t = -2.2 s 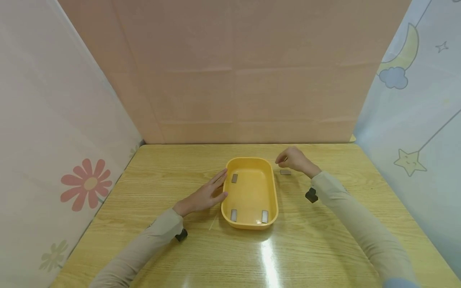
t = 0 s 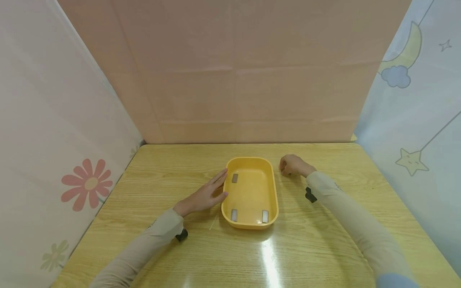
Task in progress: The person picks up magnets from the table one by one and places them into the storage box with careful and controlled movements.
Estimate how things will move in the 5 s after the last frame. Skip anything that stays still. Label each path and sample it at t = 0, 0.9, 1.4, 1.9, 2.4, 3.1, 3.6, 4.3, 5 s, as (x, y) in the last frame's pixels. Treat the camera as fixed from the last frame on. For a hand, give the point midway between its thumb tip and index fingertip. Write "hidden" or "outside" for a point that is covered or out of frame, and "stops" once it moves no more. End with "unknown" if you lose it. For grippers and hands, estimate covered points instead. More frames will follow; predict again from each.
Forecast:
right hand: (287, 172) (287, 172) (287, 173) (288, 172) (288, 172) (289, 171) (290, 170) (290, 168) (292, 165)

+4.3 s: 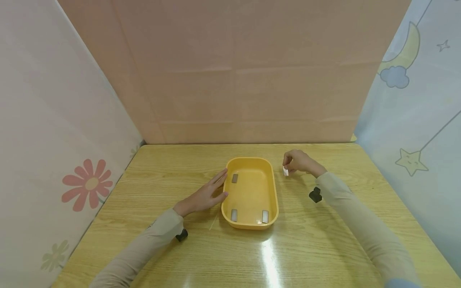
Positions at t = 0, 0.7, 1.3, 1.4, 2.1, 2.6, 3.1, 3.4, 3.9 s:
small rectangular silver magnet: (286, 171) (286, 168) (282, 166) (282, 166) (280, 164) (277, 163) (276, 164) (273, 167) (267, 170)
right hand: (290, 168) (291, 165) (288, 162) (287, 162) (286, 160) (283, 161) (281, 162) (277, 163) (269, 165)

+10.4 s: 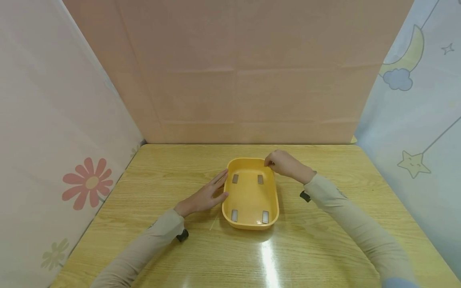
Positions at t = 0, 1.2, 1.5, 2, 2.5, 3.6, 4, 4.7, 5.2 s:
right hand: (272, 166) (287, 168) (291, 170) (297, 171) (304, 171) (315, 175) (313, 174) (315, 177) (314, 178)

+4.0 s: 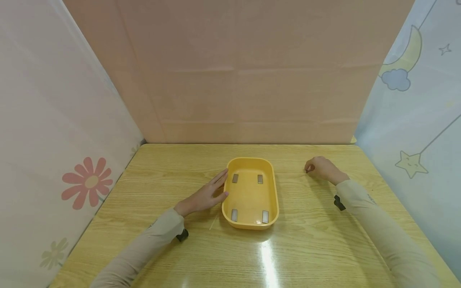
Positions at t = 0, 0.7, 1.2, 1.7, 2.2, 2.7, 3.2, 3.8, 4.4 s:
small rectangular silver magnet: (311, 173) (312, 176) (311, 178) (310, 179) (309, 179) (307, 179) (304, 178) (300, 177) (298, 177)

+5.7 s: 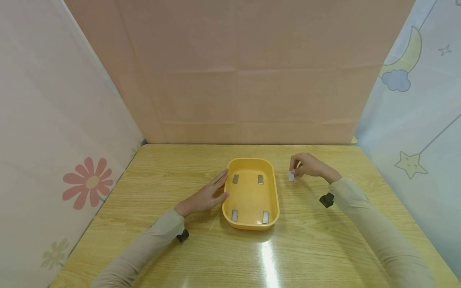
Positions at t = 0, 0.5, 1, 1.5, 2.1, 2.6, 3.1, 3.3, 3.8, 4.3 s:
small rectangular silver magnet: (291, 176) (286, 173) (281, 173) (273, 175) (265, 179) (259, 186) (256, 189) (253, 190) stops
right hand: (297, 173) (293, 171) (287, 170) (279, 171) (271, 176) (264, 182) (261, 185) (257, 187) stops

